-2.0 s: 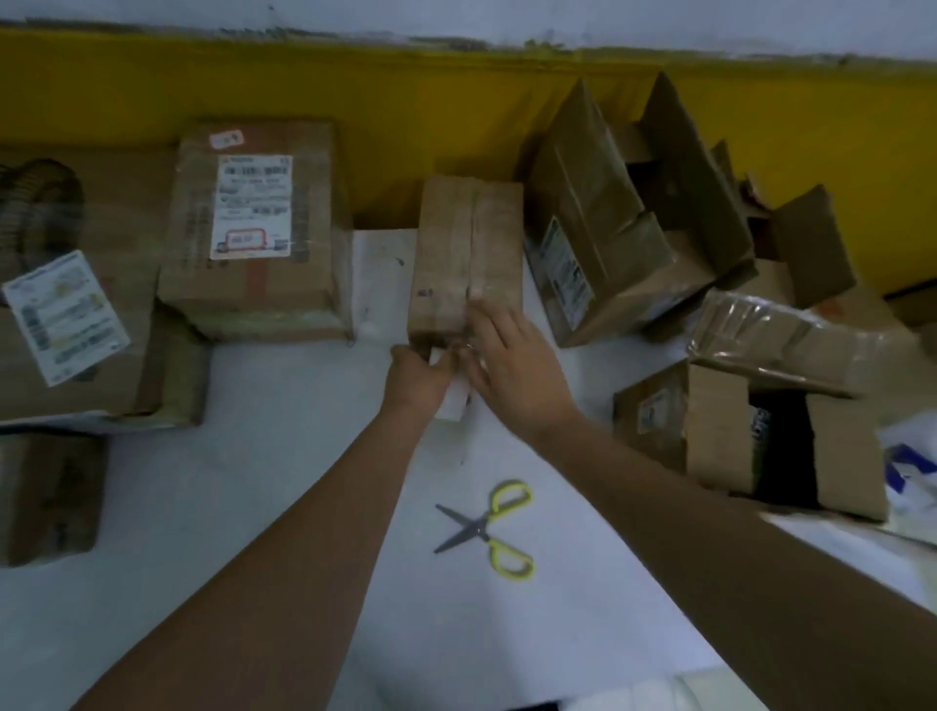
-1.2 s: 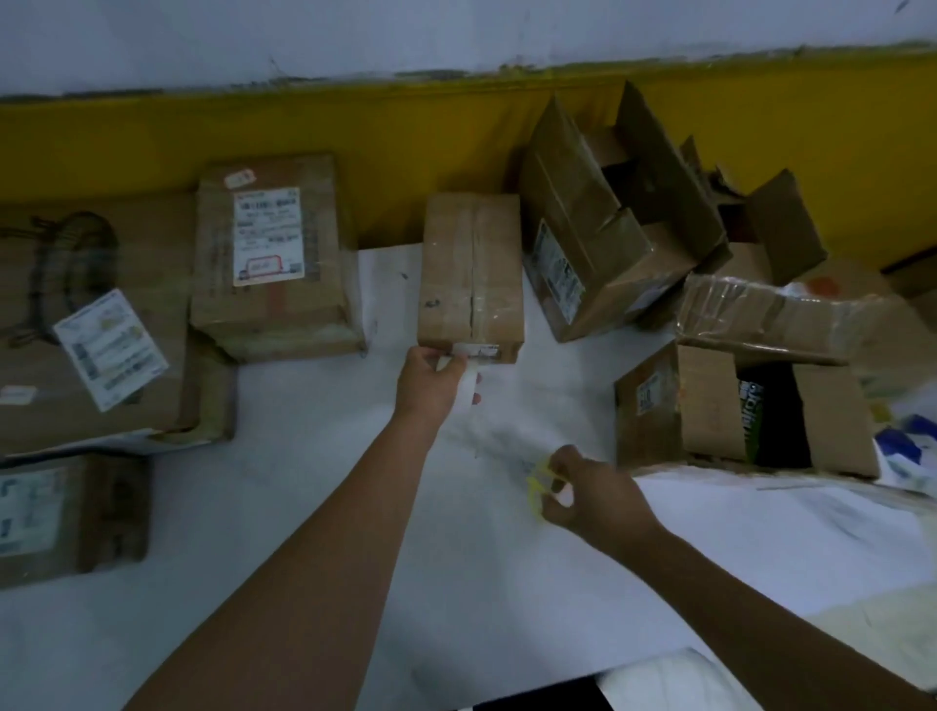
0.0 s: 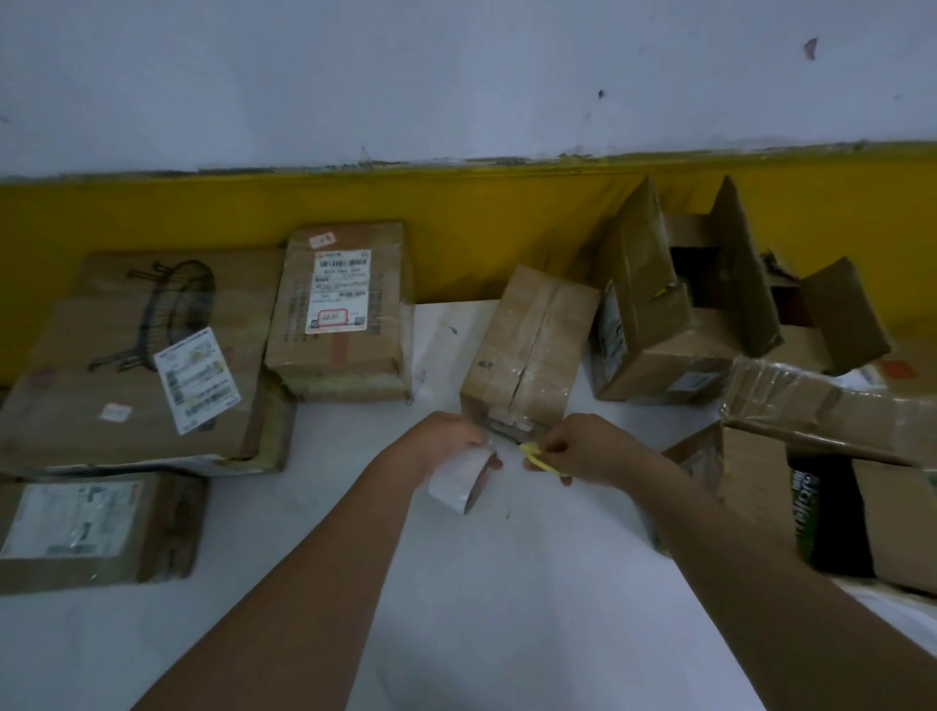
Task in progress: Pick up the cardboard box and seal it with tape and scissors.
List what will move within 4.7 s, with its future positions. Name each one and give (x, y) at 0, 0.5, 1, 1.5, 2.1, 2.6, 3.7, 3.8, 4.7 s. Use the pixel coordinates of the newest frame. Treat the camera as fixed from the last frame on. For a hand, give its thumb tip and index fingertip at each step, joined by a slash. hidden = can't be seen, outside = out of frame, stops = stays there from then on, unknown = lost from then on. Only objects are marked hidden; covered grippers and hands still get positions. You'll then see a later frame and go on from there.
roll of clear packing tape: (463, 478) (418, 566) outside outside outside outside hidden hidden hidden
yellow-handled scissors: (530, 452) (518, 531) (477, 557) (488, 570) stops
left hand: (479, 442)/(484, 456) (422, 504)/(429, 513) (253, 654)/(253, 666) outside outside outside (384, 592)/(369, 547) (404, 554)/(396, 508) (491, 369)/(476, 368)
right hand: (523, 453)/(545, 476) (527, 562)/(537, 561) (458, 602)/(480, 598) outside outside outside (465, 558)/(491, 537) (489, 533)/(517, 491) (514, 388)/(554, 369)

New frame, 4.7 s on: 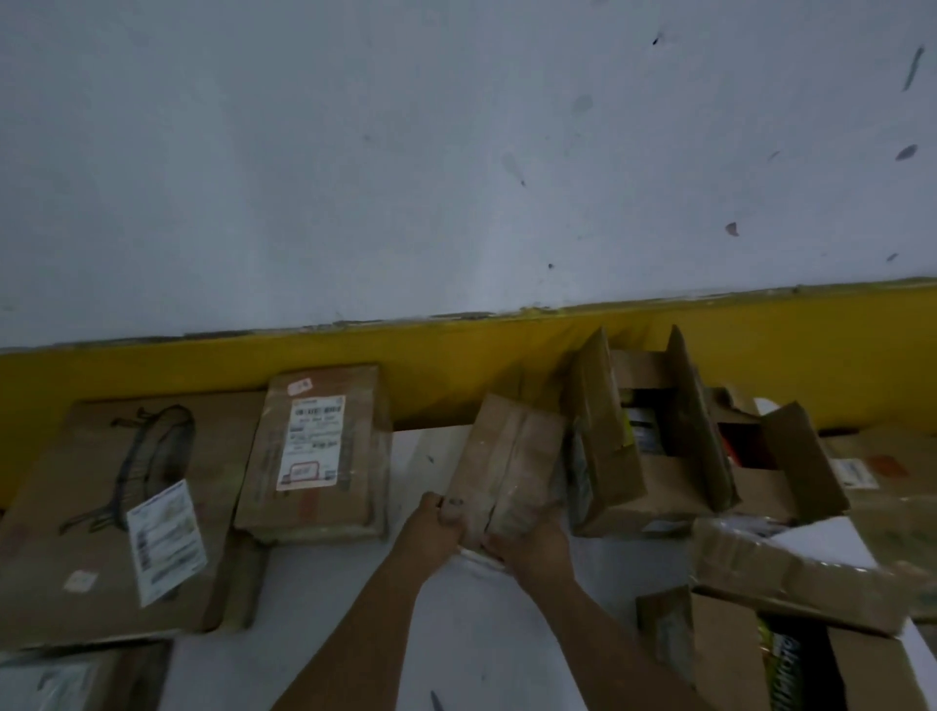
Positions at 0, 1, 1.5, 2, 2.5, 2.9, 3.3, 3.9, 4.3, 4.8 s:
small taped cardboard box: (504, 476) hidden hidden outside outside outside outside stops

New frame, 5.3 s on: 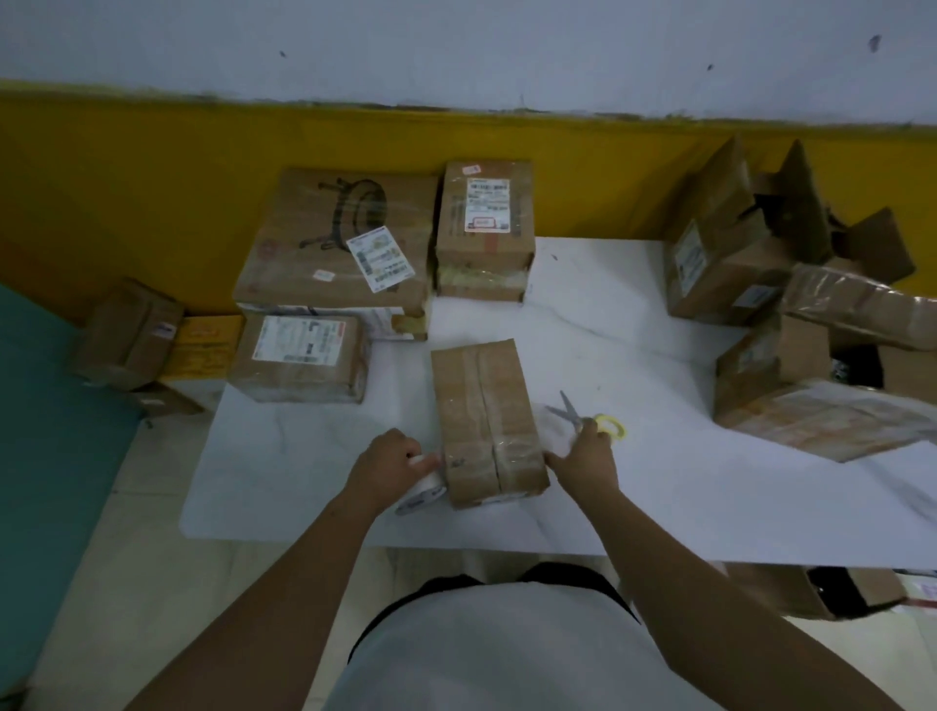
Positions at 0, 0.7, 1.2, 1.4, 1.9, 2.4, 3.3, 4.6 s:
small taped cardboard box: (488, 422) (483, 413) (501, 351) (526, 282) (618, 143) (640, 67) (649, 58) (480, 367)
roll of clear packing tape: (419, 488) (413, 473) (443, 364) (462, 275) (452, 122) (562, 79) (557, 85) (485, 387)
left hand: (441, 456)/(402, 472) (431, 465)/(390, 465) (450, 382)/(434, 376) (426, 282)/(431, 306) (474, 166)/(498, 198) (509, 92)/(506, 156) (515, 94)/(482, 134) (459, 397)/(417, 369)
right hand: (539, 451)/(571, 435) (429, 466)/(521, 411) (470, 373)/(532, 362) (500, 301)/(557, 290) (693, 177)/(600, 172) (681, 79)/(638, 160) (695, 52)/(630, 127) (522, 377)/(515, 391)

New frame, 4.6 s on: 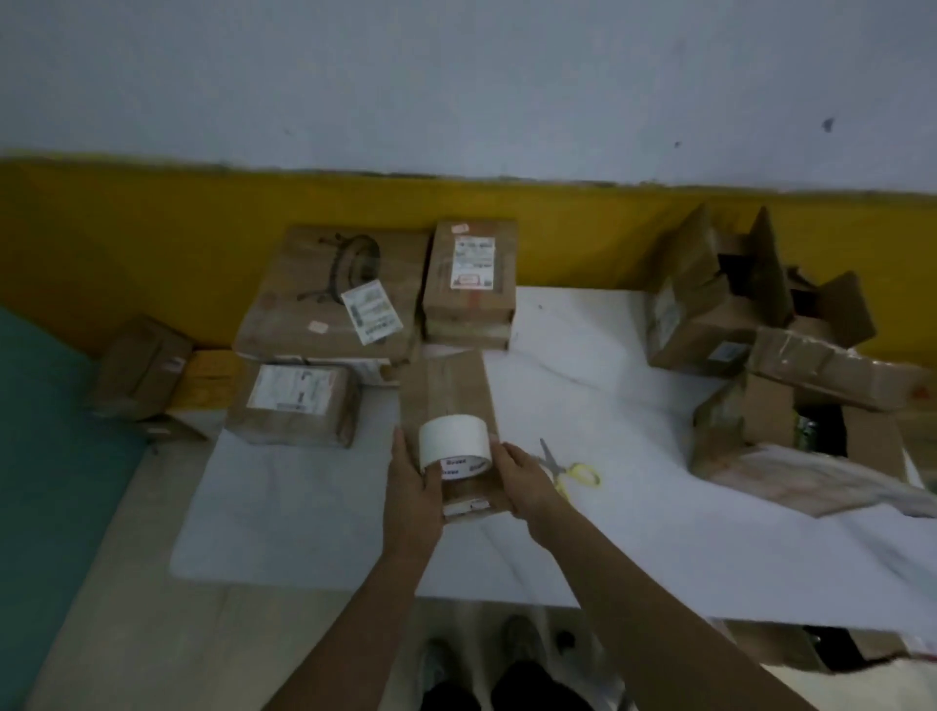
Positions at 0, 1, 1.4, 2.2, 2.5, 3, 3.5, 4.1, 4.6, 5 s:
small taped cardboard box: (452, 425) (461, 437) (518, 412) stops
roll of clear packing tape: (455, 446) (393, 493) (452, 511) (489, 514) (496, 502) (491, 501) (467, 509) (442, 518) (430, 617) (431, 639)
yellow-handled scissors: (564, 474) (564, 474) (565, 483) (568, 530) (557, 513) (538, 492) (542, 501) (533, 517) stops
left hand: (433, 452)/(396, 423) (371, 523)/(379, 489) (462, 493)/(451, 482) (510, 485)/(505, 468) (509, 483)/(512, 460) (504, 480)/(514, 478) (495, 483)/(490, 484) (444, 483)/(446, 484) (434, 536)/(431, 530) (438, 559)/(433, 557)
right hand: (493, 434)/(489, 444) (511, 448)/(513, 460) (562, 487)/(573, 473) (558, 533)/(586, 561) (550, 514)/(558, 538) (534, 494)/(533, 518) (540, 535)/(545, 513) (462, 495)/(477, 527) (427, 575)/(441, 609) (429, 594)/(443, 620)

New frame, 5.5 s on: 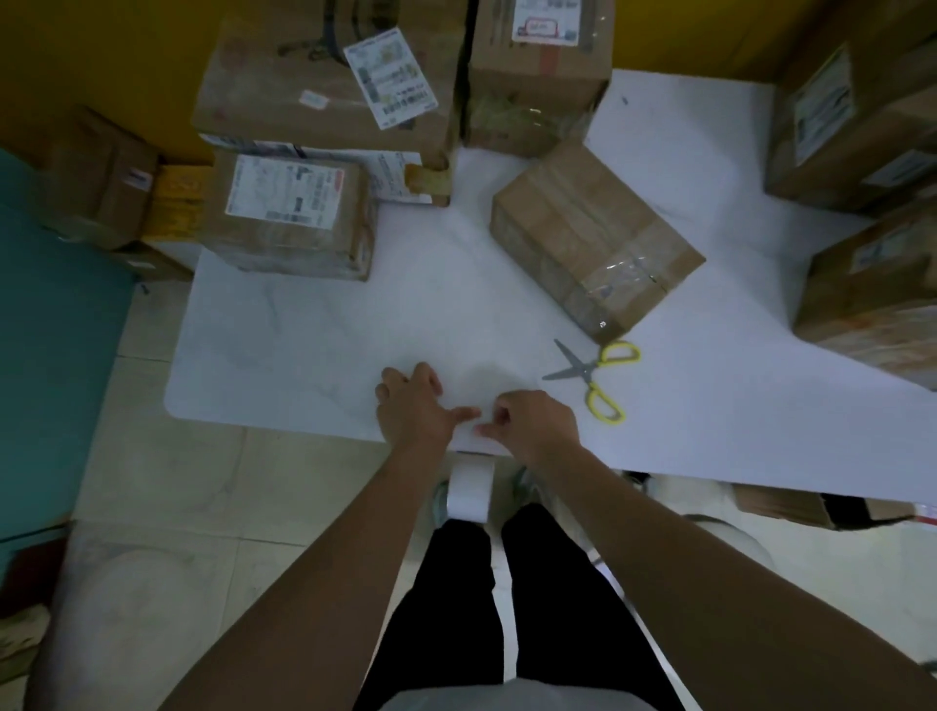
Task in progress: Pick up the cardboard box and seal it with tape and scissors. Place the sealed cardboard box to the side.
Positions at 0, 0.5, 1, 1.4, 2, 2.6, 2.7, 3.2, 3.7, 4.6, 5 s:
small taped cardboard box: (593, 242) (588, 231) (591, 233) (689, 57) outside (540, 252) (534, 252) (509, 217) (478, 221) (466, 225) (457, 231)
left hand: (478, 407)/(434, 391) (485, 314)/(486, 344) (558, 252)/(555, 281) (636, 60)/(681, 71) outside (486, 278)/(472, 287) (471, 273)/(470, 283) (455, 264)/(466, 266) (411, 245)/(385, 294) (380, 241)/(386, 273) (627, 146)/(605, 128)
right hand: (476, 424)/(502, 426) (580, 296)/(622, 227) (603, 280)/(640, 200) (820, 34)/(694, 126) outside (554, 278)/(544, 309) (544, 273)/(535, 297) (529, 250)/(533, 248) (551, 202)/(580, 194) (551, 235)/(559, 225) (833, 113)/(821, 109)

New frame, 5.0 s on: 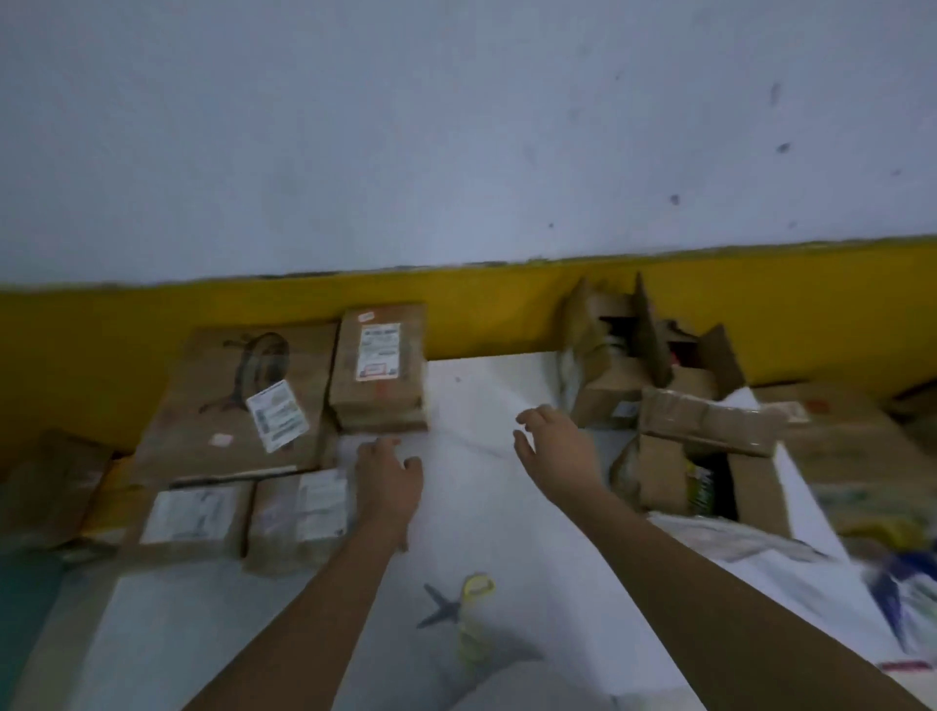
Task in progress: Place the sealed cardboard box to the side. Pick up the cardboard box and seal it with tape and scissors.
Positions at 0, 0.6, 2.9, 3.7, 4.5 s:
roll of clear packing tape: hidden hidden outside (428, 628) (503, 631)
open cardboard box with green snack packets: (706, 481) (679, 492) (492, 471) stops
left hand: (411, 460)/(402, 445) (604, 491)/(606, 461) (361, 705)/outside (433, 597)/(448, 599) (510, 555)/(519, 581)
right hand: (517, 428)/(519, 419) (716, 532)/(717, 524) (379, 682)/outside (467, 558)/(468, 566) (522, 542)/(520, 553)

